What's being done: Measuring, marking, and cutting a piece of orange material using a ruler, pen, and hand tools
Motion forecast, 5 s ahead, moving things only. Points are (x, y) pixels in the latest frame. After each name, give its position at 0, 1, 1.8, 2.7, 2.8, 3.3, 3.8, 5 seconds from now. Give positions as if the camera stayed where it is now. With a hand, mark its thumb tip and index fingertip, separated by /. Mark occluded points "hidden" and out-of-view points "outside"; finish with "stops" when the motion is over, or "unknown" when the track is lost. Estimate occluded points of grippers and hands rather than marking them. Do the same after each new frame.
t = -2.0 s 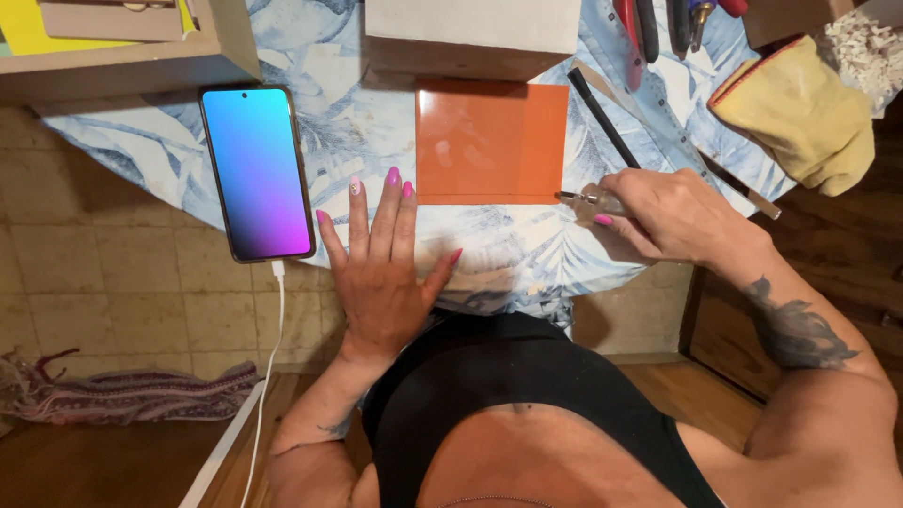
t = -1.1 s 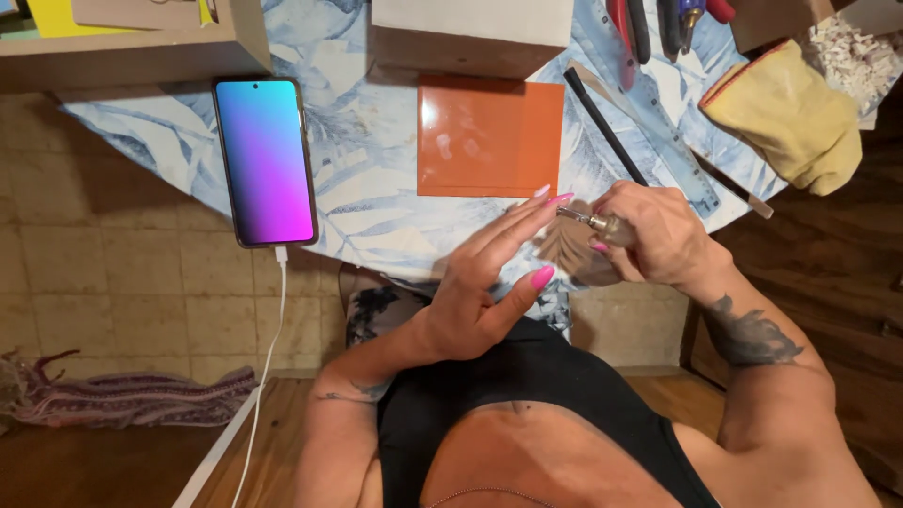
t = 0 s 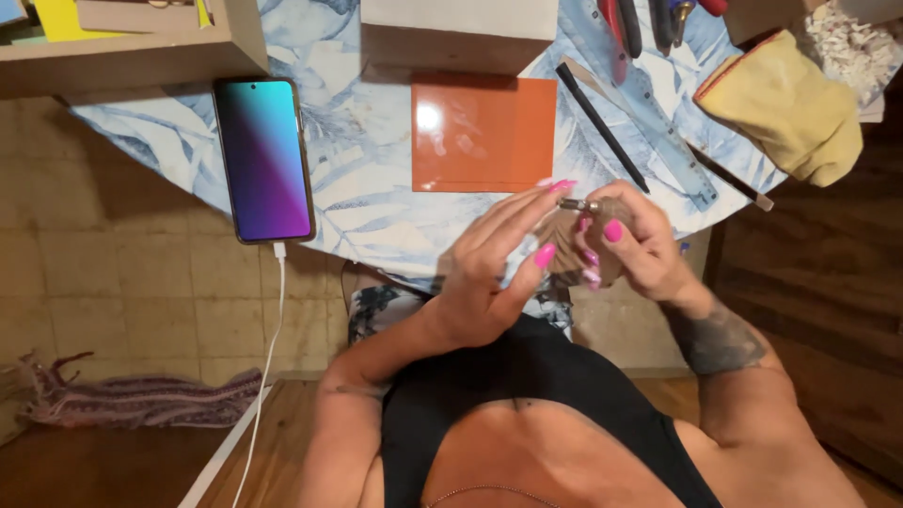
clear-handled glass cutter: (610, 214) (592, 190) (590, 188) (588, 193) (587, 194) (583, 194) (583, 194) (573, 193)
left hand: (542, 251)/(555, 197) (461, 225)/(403, 170) (459, 226)/(406, 169) (453, 225)/(407, 170) (451, 226)/(407, 171) (451, 227)/(408, 177) stops
right hand: (607, 228)/(586, 216) (589, 204)/(593, 176) (589, 205)/(594, 178) (589, 209)/(599, 188) (589, 208)/(598, 187) (588, 212)/(602, 194) (586, 210)/(599, 192) (581, 206)/(592, 188)

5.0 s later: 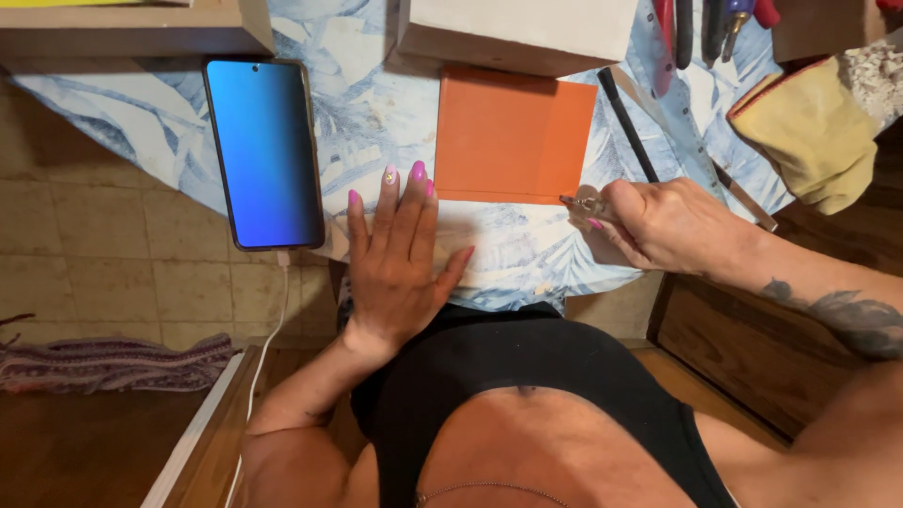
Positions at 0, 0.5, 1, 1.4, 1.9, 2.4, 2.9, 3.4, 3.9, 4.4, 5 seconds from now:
clear-handled glass cutter: (600, 206) (597, 207) (590, 207) (584, 205) (575, 204) (573, 204) (563, 202) (557, 204) (546, 203) (536, 201) (523, 201)
right hand: (606, 221)/(621, 203) (603, 220)/(618, 205) (593, 221)/(610, 205) (589, 222)/(604, 202) (575, 224)/(594, 204) (578, 224)/(592, 203) (568, 222)/(585, 203) (565, 220)/(572, 199) (553, 220)/(562, 199) (546, 220)/(557, 201) (522, 218)/(543, 203)

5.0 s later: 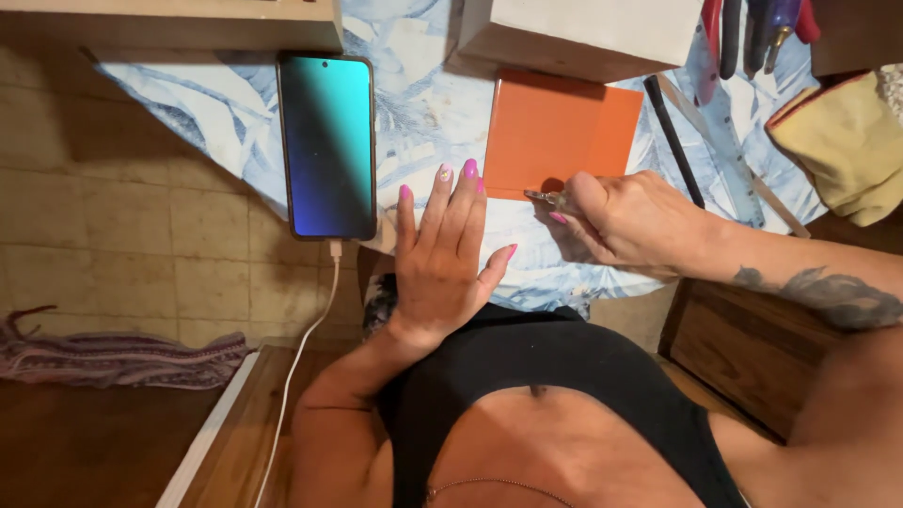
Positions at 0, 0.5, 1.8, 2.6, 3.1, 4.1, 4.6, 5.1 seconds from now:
clear-handled glass cutter: (566, 202) (556, 201) (540, 199) (533, 195) (531, 196) (621, 209) (674, 212) (841, 118)
left hand: (515, 240)/(482, 188) (512, 240)/(484, 187) (511, 244)/(482, 182) (509, 243)/(480, 182) (516, 247)/(486, 188) outside outside outside
right hand: (565, 218)/(585, 205) (554, 225)/(571, 205) (539, 226)/(557, 199) (534, 221)/(552, 196) (528, 216)/(544, 191) (637, 226)/(668, 208) (694, 220)/(726, 217) (837, 141)/(867, 150)

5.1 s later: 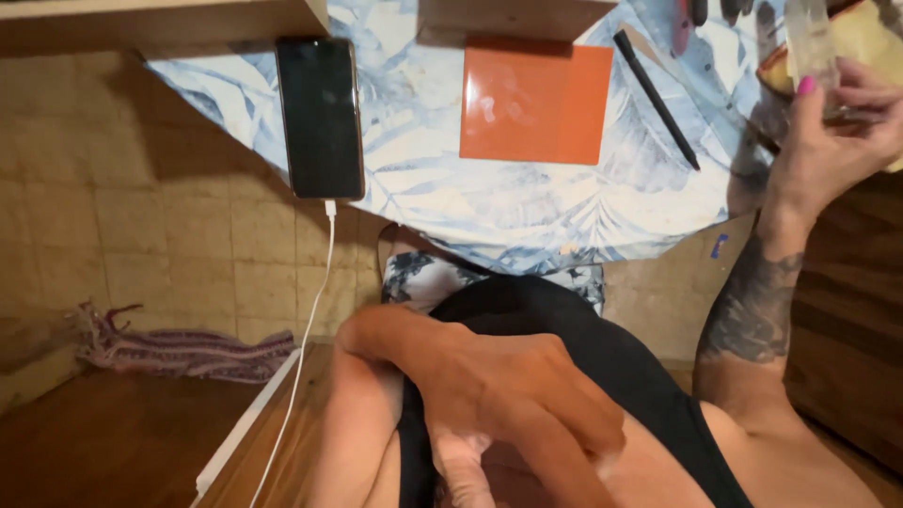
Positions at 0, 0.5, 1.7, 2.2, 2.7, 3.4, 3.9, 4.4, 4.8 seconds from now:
orange glass sheet: (535, 103) (535, 103) (545, 111) (548, 176) (607, 280) (518, 138) (514, 78) (506, 79) (523, 89)
clear-handled glass cutter: (813, 56) (780, 74) stops
dark gray-handled pliers: (714, 10) (714, 10) outside outside (828, 129) (668, 180) (652, 208) (630, 209) (618, 212)
left hand: (478, 505)/(594, 489) (504, 188)/(475, 125) (567, 157)/(514, 79) (493, 199)/(532, 119) (537, 297)/(625, 208) (445, 174)/(536, 71) (379, 123)/outside (368, 135)/(446, 24) (394, 141)/(470, 35)
right hand: (813, 81)/(843, 85) (668, 149)/(711, 91) outside outside (826, 203)/(807, 205) (687, 232)/(659, 207) (684, 249)/(660, 236) (663, 246)/(645, 241) (647, 245)/(633, 236)

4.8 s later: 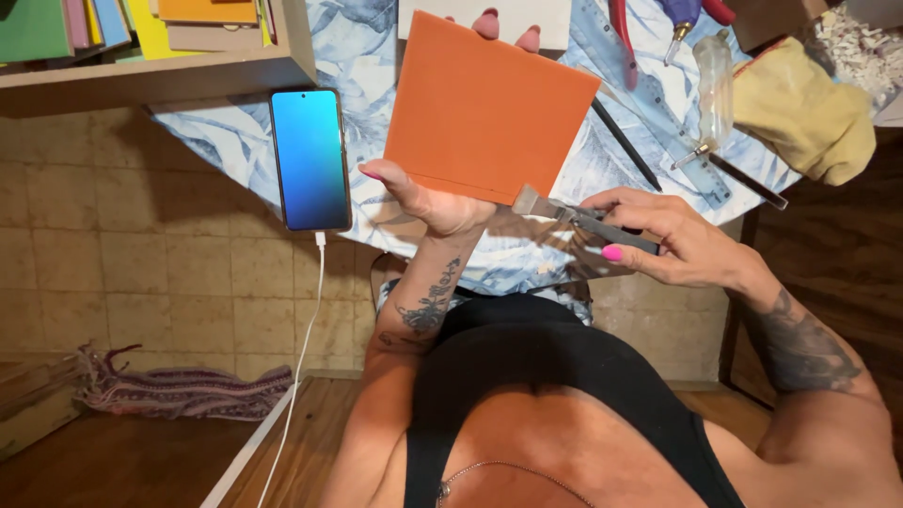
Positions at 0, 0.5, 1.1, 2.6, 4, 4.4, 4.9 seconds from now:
orange glass sheet: (487, 114) (489, 120) (477, 125) (483, 121) (495, 141) stops
left hand: (366, 163)/(429, 69) (372, 162)/(435, 77) (366, 160)/(414, 68) (346, 188)/(425, 96) (367, 181)/(440, 66) (354, 195)/(412, 106) (351, 196)/(409, 107)
right hand: (607, 250)/(596, 244) (607, 253)/(589, 242) (593, 257)/(594, 250) (603, 253)/(593, 239) (609, 256)/(590, 237) (593, 258)/(585, 236) (624, 261)/(594, 244)

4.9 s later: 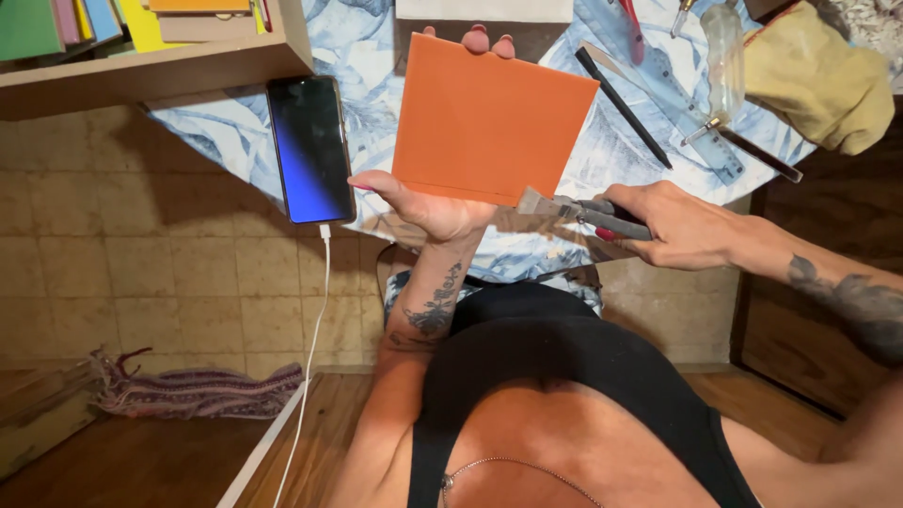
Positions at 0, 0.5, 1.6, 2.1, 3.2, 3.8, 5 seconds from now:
orange glass sheet: (491, 121) (499, 119) (512, 119) (502, 106) (573, 225) (499, 163) (493, 180)
dark gray-handled pliers: (586, 213) (590, 212) (605, 207) (612, 210) (641, 95) (661, 137) (625, 154)
left hand: (350, 181)/(406, 86) (358, 169)/(438, 48) (430, 150)/(453, 60) (395, 169)/(445, 73) (488, 157)/(572, 176) (456, 181)/(452, 142) (443, 188)/(445, 150)
right hand: (632, 241)/(601, 225) (619, 241)/(601, 222) (658, 230)/(605, 173) (643, 238)/(633, 243) (614, 180)/(664, 168) (665, 188)/(658, 187) (654, 190)/(656, 188)

